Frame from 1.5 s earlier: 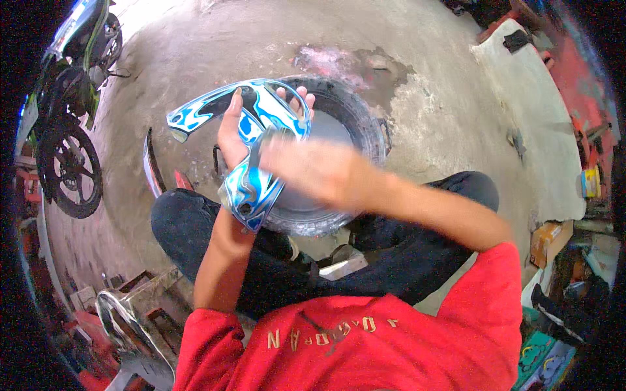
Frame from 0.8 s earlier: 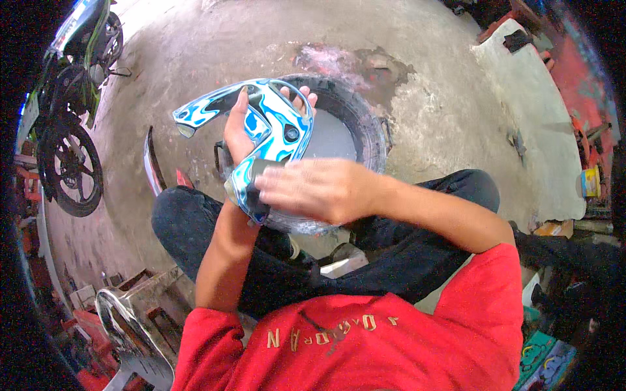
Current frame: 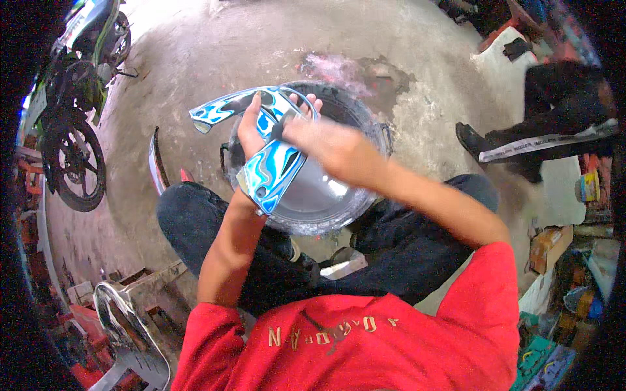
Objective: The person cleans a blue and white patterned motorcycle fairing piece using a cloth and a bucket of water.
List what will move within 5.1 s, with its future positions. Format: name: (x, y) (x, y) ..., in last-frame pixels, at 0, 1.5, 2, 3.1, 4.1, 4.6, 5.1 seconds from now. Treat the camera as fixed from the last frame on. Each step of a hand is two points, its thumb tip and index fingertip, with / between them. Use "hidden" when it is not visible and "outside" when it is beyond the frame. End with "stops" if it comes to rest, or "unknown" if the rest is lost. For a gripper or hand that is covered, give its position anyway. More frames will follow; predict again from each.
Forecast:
blue and white patterned fairing piece: (281, 119) (298, 138) (299, 137) (286, 117) (289, 111) (285, 118) (292, 121)
small dark scrubbing cloth: (280, 128) hidden hidden (271, 150) (283, 118) (272, 142) (265, 152)
left hand: (256, 93)/(294, 95) (296, 123)/(304, 128) (298, 123)/(306, 125) (247, 95)/(289, 95) (267, 95)/(300, 94) (258, 98)/(291, 97) (265, 96)/(294, 99)
right hand: (310, 153)/(290, 133) (321, 181)/(323, 178) (322, 178)/(325, 174) (302, 164)/(277, 150) (305, 148)/(280, 129) (302, 157)/(277, 140) (305, 173)/(273, 155)

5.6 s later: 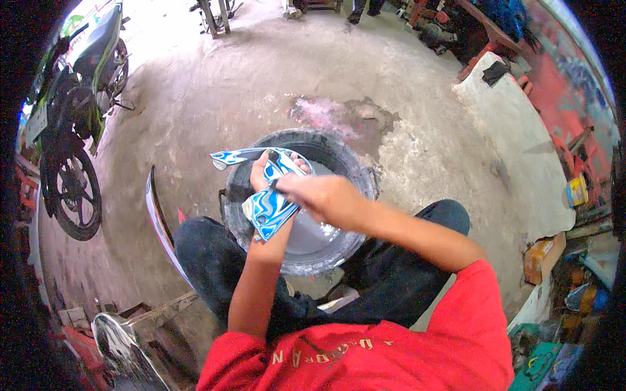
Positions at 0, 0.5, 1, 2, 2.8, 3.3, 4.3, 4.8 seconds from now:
small dark scrubbing cloth: (276, 185) (282, 176) (272, 194) (273, 208) (277, 205) (273, 204) (278, 180) hidden
right hand: (299, 200)/(282, 184) (299, 203)/(280, 186) (297, 213)/(278, 201) (301, 219)/(280, 205) (304, 215)/(284, 201) (301, 222)/(279, 210) (305, 207)/(282, 189) (324, 204)/(325, 204)

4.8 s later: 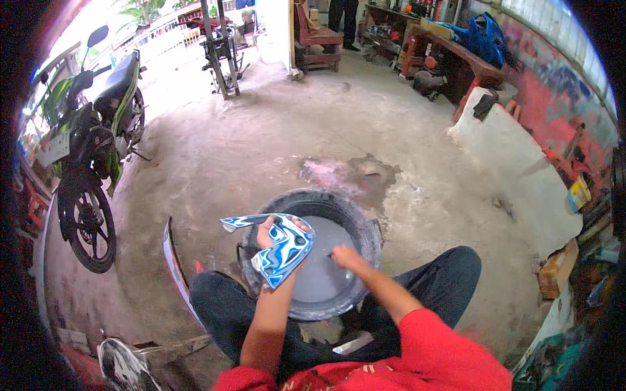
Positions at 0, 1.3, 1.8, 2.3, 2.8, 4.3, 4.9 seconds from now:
blue and white patterned fairing piece: (292, 236) (292, 235) (291, 233) (292, 234) (295, 234) (294, 216) (288, 220)
small dark scrubbing cloth: hidden (278, 259) (284, 252) (281, 253) (282, 247) (290, 233) (294, 232)
left hand: (269, 218)/(285, 214) (272, 218)/(293, 217) (273, 217)/(293, 215) (271, 217)/(289, 215) (276, 218)/(298, 220) (268, 207)/(296, 200) (267, 211)/(295, 204)
right hand: (333, 258)/(334, 259) (304, 271)/(285, 262) (310, 266)/(292, 253) (309, 268)/(288, 254) (309, 266)/(287, 251) (316, 252)/(296, 237) (314, 245)/(300, 230)

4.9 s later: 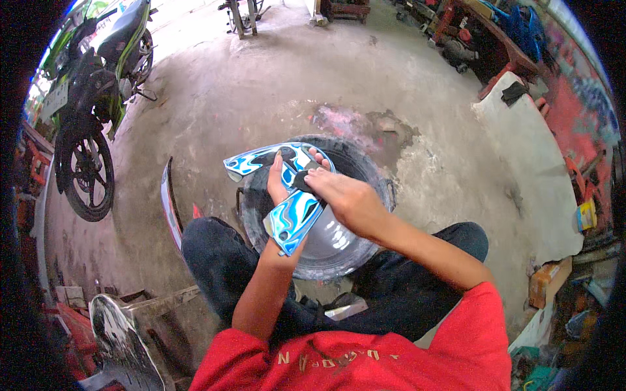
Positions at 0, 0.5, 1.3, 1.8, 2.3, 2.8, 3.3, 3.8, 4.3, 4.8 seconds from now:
blue and white patterned fairing piece: (298, 166) (305, 171) (291, 173) (294, 172) (299, 167) (315, 177) (313, 176) (309, 174) (306, 168) (315, 166)
small dark scrubbing cloth: (304, 181) (291, 197) (323, 176) (335, 168) (300, 183) (290, 218) (297, 221) (294, 216) (311, 179) (302, 197)
left hand: (275, 154)/(308, 149) (273, 152)/(304, 144) (260, 154)/(288, 145) (265, 153)/(290, 146) (276, 152)/(307, 149) (287, 151)/(321, 151) (284, 151)/(317, 149) (279, 151)/(310, 146) (279, 154)/(311, 148) (284, 148)/(318, 142)
right hand: (325, 198)/(311, 180) (319, 219)/(302, 201) (332, 232)/(332, 229) (336, 170)/(334, 166) (323, 200)/(306, 181) (319, 229)/(301, 214) (324, 232)/(304, 217) (322, 236)/(303, 219) (328, 215)/(314, 197) (329, 215)/(311, 197)

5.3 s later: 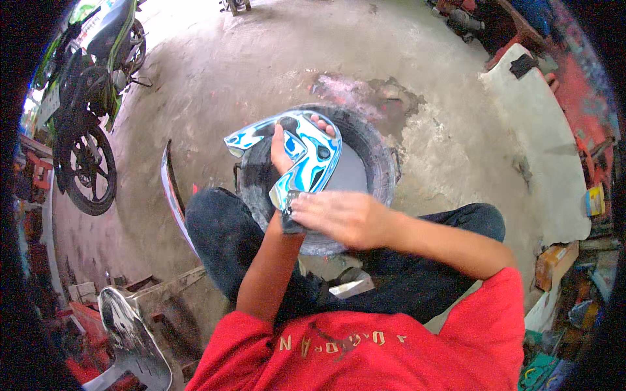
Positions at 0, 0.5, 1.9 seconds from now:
small dark scrubbing cloth: (291, 212) (295, 183) (307, 166)
right hand: (327, 203)/(308, 187) (325, 202)/(305, 186) (332, 190)/(314, 172)

